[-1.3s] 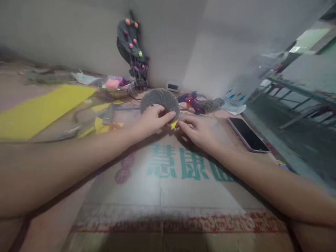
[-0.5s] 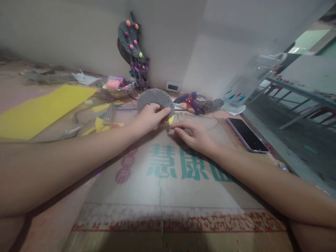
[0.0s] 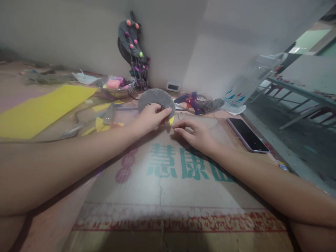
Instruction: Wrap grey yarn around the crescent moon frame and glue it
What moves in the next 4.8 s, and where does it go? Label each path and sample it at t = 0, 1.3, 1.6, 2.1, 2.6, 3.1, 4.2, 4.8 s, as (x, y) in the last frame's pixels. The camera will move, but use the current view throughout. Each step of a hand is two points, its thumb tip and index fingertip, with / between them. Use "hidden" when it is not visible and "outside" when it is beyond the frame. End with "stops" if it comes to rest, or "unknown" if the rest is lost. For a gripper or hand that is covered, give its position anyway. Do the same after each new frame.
right hand: (176, 129)/(174, 131) (177, 128)/(177, 126) (183, 129)/(177, 130) (181, 128)/(181, 128) (181, 127)/(181, 126) (174, 124)/(173, 123) (176, 124)/(175, 129) (170, 148)/(170, 148)

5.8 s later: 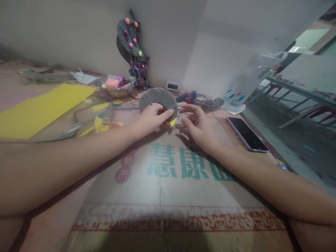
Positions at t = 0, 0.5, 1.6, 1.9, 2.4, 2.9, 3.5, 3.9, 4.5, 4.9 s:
grey yarn-wrapped crescent moon frame: (158, 96) (159, 96) (161, 96) (162, 97) (163, 98) (164, 97) (166, 100) (169, 99) (165, 99) (166, 100)
left hand: (175, 110)/(167, 122) (176, 112)/(167, 123) (177, 114)/(168, 124) (178, 114)/(169, 125) (177, 116)/(168, 125) (177, 120)/(168, 128) stops
right hand: (181, 118)/(182, 108) (179, 119)/(176, 118) (176, 121)/(175, 123) (178, 121)/(178, 127) (179, 121)/(180, 128) (179, 118)/(181, 124) stops

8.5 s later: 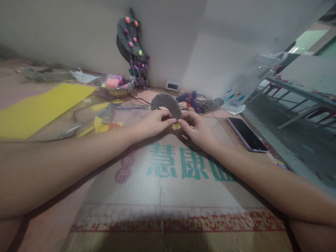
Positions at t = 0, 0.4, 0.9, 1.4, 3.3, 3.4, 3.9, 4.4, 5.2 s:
small dark thread snips: hidden hidden hidden (179, 108) (177, 104) (183, 107) (193, 113) (191, 127) (195, 126)
left hand: (176, 120)/(172, 127) (177, 121)/(172, 126) (177, 121)/(171, 127) (180, 114)/(173, 124) (178, 119)/(177, 115) (178, 119)/(176, 117) (180, 123)/(178, 122) (185, 127)/(180, 129) (181, 116)/(170, 126)
right hand: (178, 120)/(180, 122) (178, 121)/(181, 122) (178, 121)/(180, 122) (175, 126)/(175, 124) (170, 103)/(169, 99) (183, 109)/(178, 103) (188, 116)/(184, 115) (177, 127)/(179, 129) (181, 123)/(181, 129)

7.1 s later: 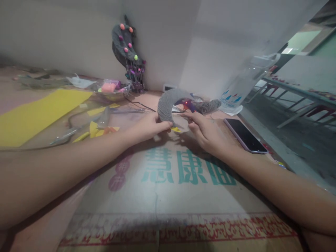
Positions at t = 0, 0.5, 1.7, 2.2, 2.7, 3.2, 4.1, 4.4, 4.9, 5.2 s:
small dark thread snips: (188, 120) (183, 124) (179, 126) (181, 124) (180, 127) (180, 126) (189, 129) stops
left hand: (172, 125)/(169, 130) (171, 124)/(169, 130) (171, 125)/(168, 131) (171, 124)/(168, 130) (172, 125)/(169, 131) (172, 125)/(170, 131) (179, 130)/(176, 132) (177, 126)/(172, 133) (179, 129)/(172, 136) (179, 129)/(174, 135)
right hand: (188, 123)/(179, 116) (188, 126)/(179, 122) (187, 127)/(181, 124) (187, 127)/(181, 123) (186, 128)/(178, 125) (186, 128)/(178, 125) (178, 129)/(180, 134) (180, 125)/(182, 135) (177, 129)/(179, 134) (176, 130)/(178, 134)

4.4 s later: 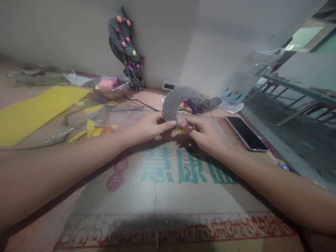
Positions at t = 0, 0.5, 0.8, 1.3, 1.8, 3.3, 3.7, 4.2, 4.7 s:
grey yarn-wrapped crescent moon frame: (172, 99) (171, 101) (171, 101) (169, 100) (167, 94) (167, 97) stops
small dark thread snips: (190, 125) (188, 125) (189, 125) (188, 122) (183, 124) stops
left hand: (178, 124)/(171, 132) (179, 127)/(172, 134) (179, 127)/(174, 133) (176, 125)/(170, 132) (174, 121)/(171, 125) (175, 121)/(167, 130) stops
right hand: (180, 123)/(182, 133) (178, 127)/(179, 133) (176, 128)/(179, 132) (187, 126)/(181, 119) stops

